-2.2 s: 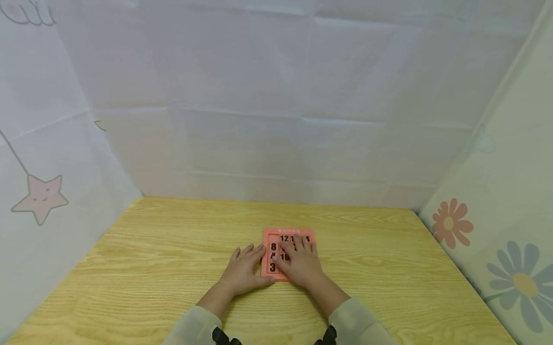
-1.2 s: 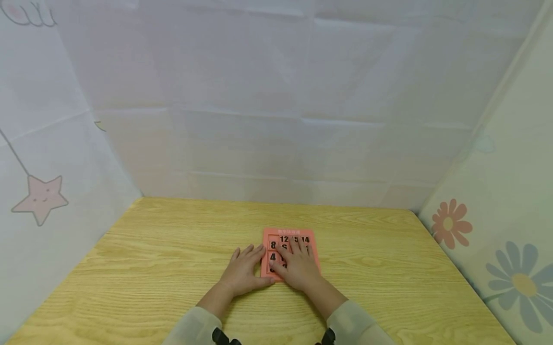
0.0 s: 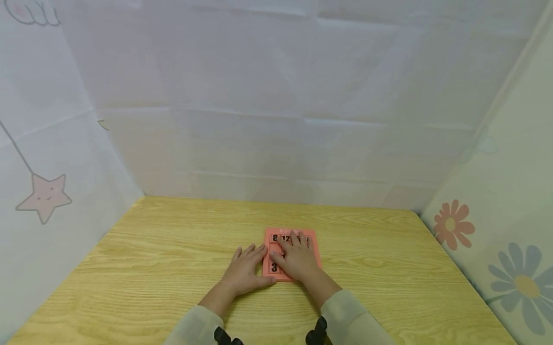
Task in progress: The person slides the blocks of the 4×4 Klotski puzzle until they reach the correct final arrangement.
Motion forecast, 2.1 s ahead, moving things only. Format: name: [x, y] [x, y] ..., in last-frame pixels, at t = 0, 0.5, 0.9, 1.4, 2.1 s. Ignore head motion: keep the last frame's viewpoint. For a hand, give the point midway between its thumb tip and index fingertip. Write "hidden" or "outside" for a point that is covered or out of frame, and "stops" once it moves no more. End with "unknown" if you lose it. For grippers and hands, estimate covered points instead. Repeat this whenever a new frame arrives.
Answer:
right hand: [268, 245] [267, 251] [268, 260] [267, 265] [268, 257]

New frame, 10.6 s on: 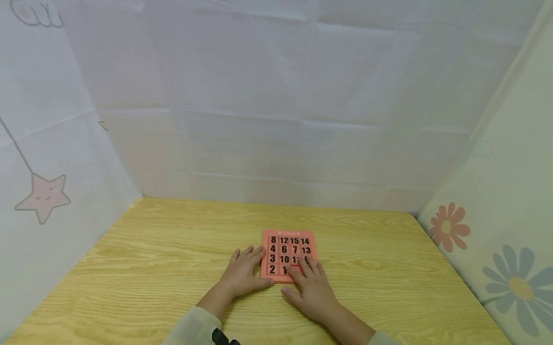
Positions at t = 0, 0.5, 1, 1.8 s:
right hand: [277, 278] [283, 276] [298, 275] unknown

